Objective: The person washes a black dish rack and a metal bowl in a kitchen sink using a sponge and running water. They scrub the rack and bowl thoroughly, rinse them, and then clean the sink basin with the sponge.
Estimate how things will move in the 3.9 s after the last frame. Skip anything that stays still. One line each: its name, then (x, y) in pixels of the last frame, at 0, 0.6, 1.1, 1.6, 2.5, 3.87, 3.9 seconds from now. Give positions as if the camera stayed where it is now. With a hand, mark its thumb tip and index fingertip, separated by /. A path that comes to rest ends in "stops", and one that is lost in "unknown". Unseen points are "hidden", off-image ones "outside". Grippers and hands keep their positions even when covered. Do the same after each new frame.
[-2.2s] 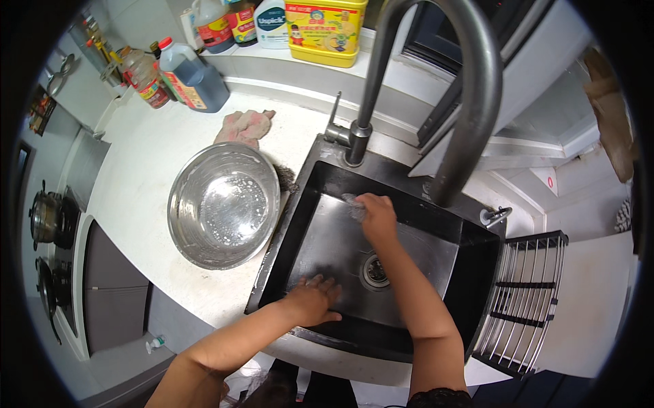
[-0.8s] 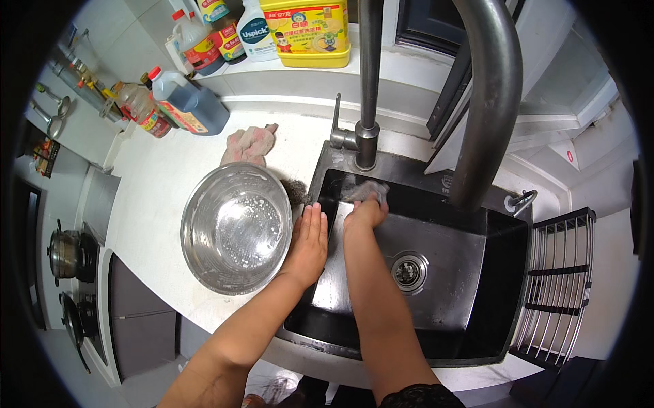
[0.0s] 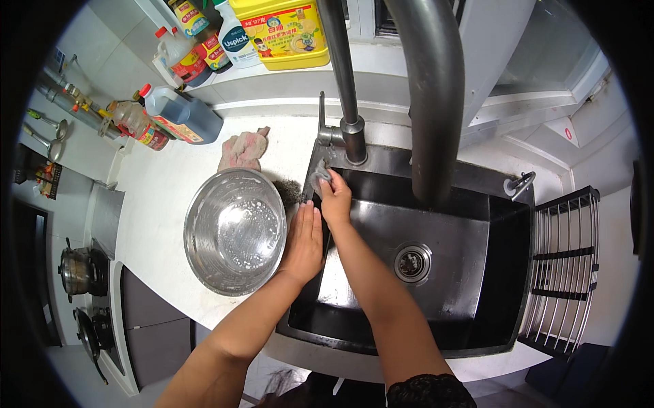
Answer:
gray scrubbing cloth: (320, 177) (309, 293) (313, 239) (319, 195) (349, 188) (370, 182) (356, 179)
left hand: (309, 245)/(310, 211) (307, 258)/(307, 227) (301, 284)/(302, 257) (298, 282)/(300, 256) (297, 288)/(296, 259) (303, 288)/(302, 257) (302, 289)/(301, 258)
right hand: (318, 187)/(322, 176) (308, 269)/(306, 257) (311, 240)/(311, 231) (316, 195)/(319, 188) (355, 188)/(359, 192) (376, 177)/(385, 179) (377, 176)/(386, 179)

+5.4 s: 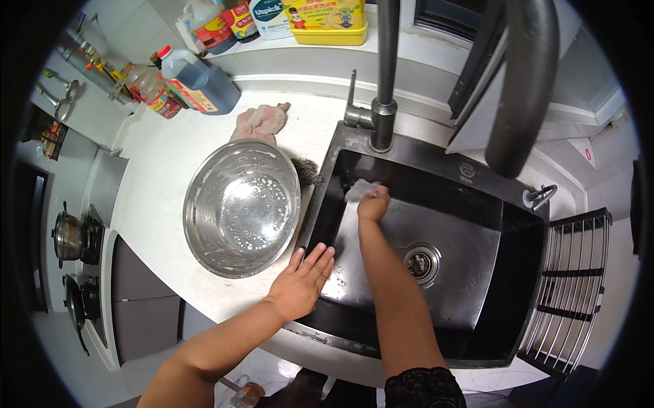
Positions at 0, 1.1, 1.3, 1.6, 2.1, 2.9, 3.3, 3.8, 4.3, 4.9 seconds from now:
gray scrubbing cloth: (361, 191) (362, 192) (362, 201) (354, 208) (341, 263) (376, 297) (370, 304) (362, 312) (320, 305) hidden
left hand: (319, 288)/(333, 260) (321, 296)/(333, 269) (321, 297)/(332, 270) (321, 297)/(329, 273) (321, 303)/(325, 292) (323, 302)/(317, 299) (324, 301)/(319, 299) (322, 300)/(315, 300) (318, 294)/(315, 294) (316, 283)/(315, 288)
right hand: (374, 194)/(380, 188) (357, 199)/(360, 196) (364, 206)/(363, 197) (352, 213)/(351, 209) (345, 273)/(339, 262) (389, 288)/(381, 279) (358, 265)/(351, 257) (362, 312)/(363, 312) (319, 304)/(311, 300) (298, 307)/(307, 306)

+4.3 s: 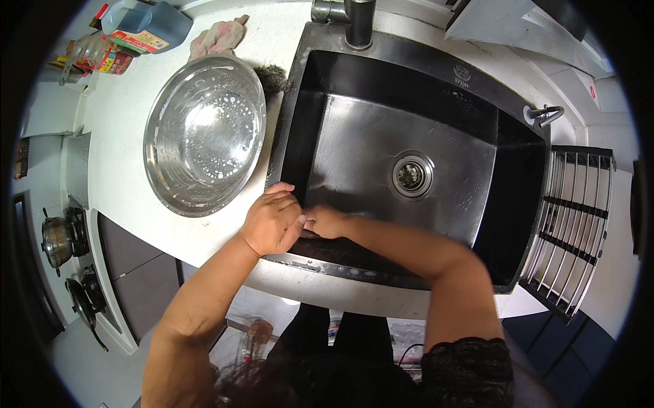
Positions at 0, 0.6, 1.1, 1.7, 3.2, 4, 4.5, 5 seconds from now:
gray scrubbing cloth: (308, 230) hidden hidden (324, 245) (403, 232) (454, 264) (449, 276) (455, 276)
left hand: (301, 217)/(297, 218) (296, 206)/(297, 211) (302, 208)/(301, 209) (304, 211)/(304, 211) (386, 276)/(371, 264) (385, 275)/(370, 262) (438, 295)/(449, 256) (454, 281)/(446, 262)
right hand: (306, 228)/(297, 225) (284, 236)/(294, 233) (293, 229)/(300, 231) (329, 247)/(323, 237) (407, 243)/(402, 238) (458, 272)/(442, 263) (452, 270)/(446, 266) (504, 264)/(503, 252)

